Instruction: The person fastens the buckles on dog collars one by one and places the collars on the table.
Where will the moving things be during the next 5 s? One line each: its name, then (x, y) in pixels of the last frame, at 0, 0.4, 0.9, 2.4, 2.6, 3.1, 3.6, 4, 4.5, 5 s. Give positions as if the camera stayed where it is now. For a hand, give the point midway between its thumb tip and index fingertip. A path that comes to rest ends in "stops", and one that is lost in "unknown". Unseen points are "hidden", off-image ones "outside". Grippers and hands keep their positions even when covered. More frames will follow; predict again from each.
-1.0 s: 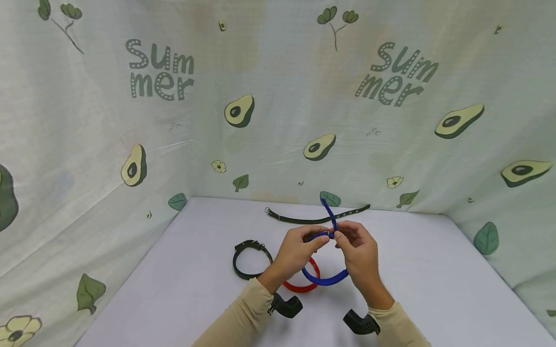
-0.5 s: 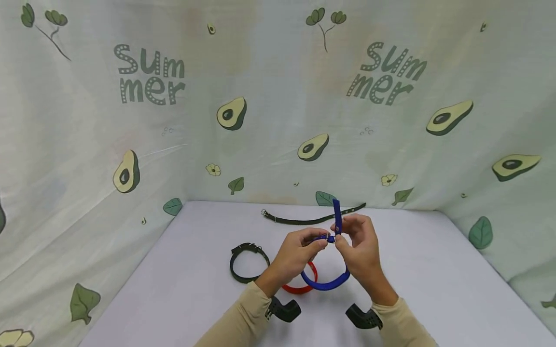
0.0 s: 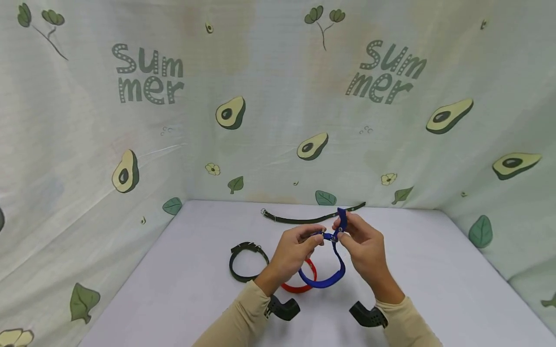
left hand: (327, 236) (327, 235) (328, 234) (320, 227) (315, 223) (311, 220) (327, 232) stops
right hand: (341, 226) (343, 228) (345, 232) (329, 236) (331, 235) (330, 234) (332, 230) stops

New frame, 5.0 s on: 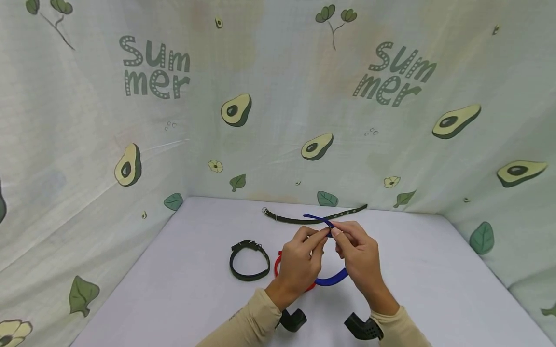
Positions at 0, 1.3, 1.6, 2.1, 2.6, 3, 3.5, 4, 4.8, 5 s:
right hand: (335, 230) (337, 235) (341, 235) (340, 239) (344, 231) (348, 238) stops

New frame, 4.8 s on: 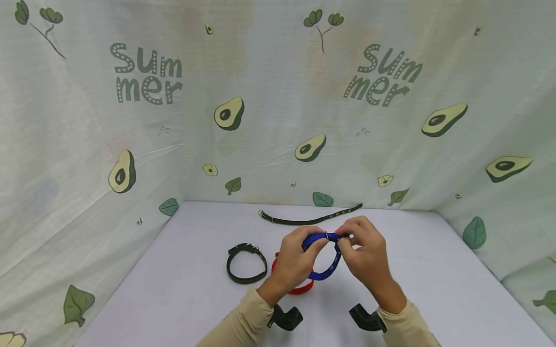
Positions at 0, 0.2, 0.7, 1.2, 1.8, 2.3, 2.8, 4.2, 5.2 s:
blue dog collar: (321, 255) (319, 255) (316, 253) (319, 260) (319, 256) (324, 260) (327, 260) (333, 270) (341, 279)
left hand: (329, 240) (327, 238) (327, 237) (323, 237) (313, 230) (319, 234) (323, 237) (322, 255) (333, 287)
right hand: (344, 239) (341, 237) (333, 239) (326, 240) (330, 238) (335, 240) (337, 240) (346, 261) (352, 271)

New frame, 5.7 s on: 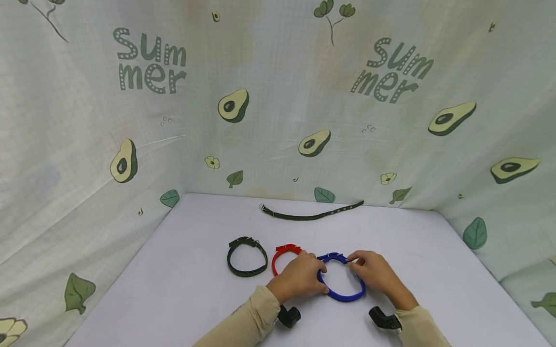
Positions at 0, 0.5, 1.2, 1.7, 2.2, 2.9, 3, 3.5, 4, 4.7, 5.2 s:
left hand: (330, 288) (328, 287) (312, 259) (289, 239) (276, 225) (279, 216) (279, 217) (279, 220) (279, 221) (281, 214) (285, 213)
right hand: (351, 267) (349, 271) (350, 256) (348, 234) (332, 226) (332, 216) (330, 216) (330, 216) (330, 220) (335, 224) (340, 221)

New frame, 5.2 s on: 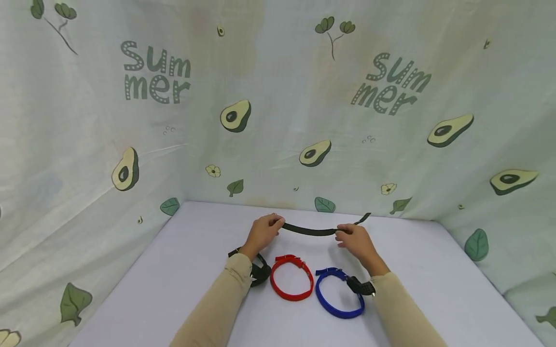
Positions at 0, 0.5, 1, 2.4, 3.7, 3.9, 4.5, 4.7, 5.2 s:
dark green dog collar: (321, 232) (331, 243) (337, 249) (332, 254) (325, 253) (324, 254) (325, 257) (325, 257) (326, 262)
left hand: (285, 223) (293, 225) (298, 226) (301, 229) (300, 218) (303, 219) (315, 229) (316, 232) (319, 233)
right hand: (341, 232) (355, 233) (371, 225) (354, 229) (337, 233) (331, 237) (328, 238) stops

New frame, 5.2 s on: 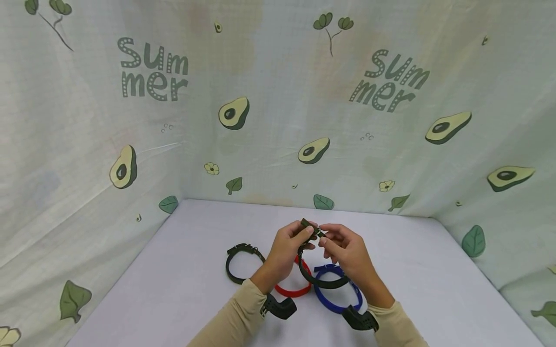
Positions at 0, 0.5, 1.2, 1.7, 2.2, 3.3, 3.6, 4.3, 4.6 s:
left hand: (317, 230) (318, 229) (311, 224) (327, 240) (327, 238) (322, 234) (319, 232) (305, 223) (324, 234)
right hand: (323, 237) (322, 240) (327, 239) (336, 229) (344, 222) (335, 236) (330, 236) (327, 236) (330, 232)

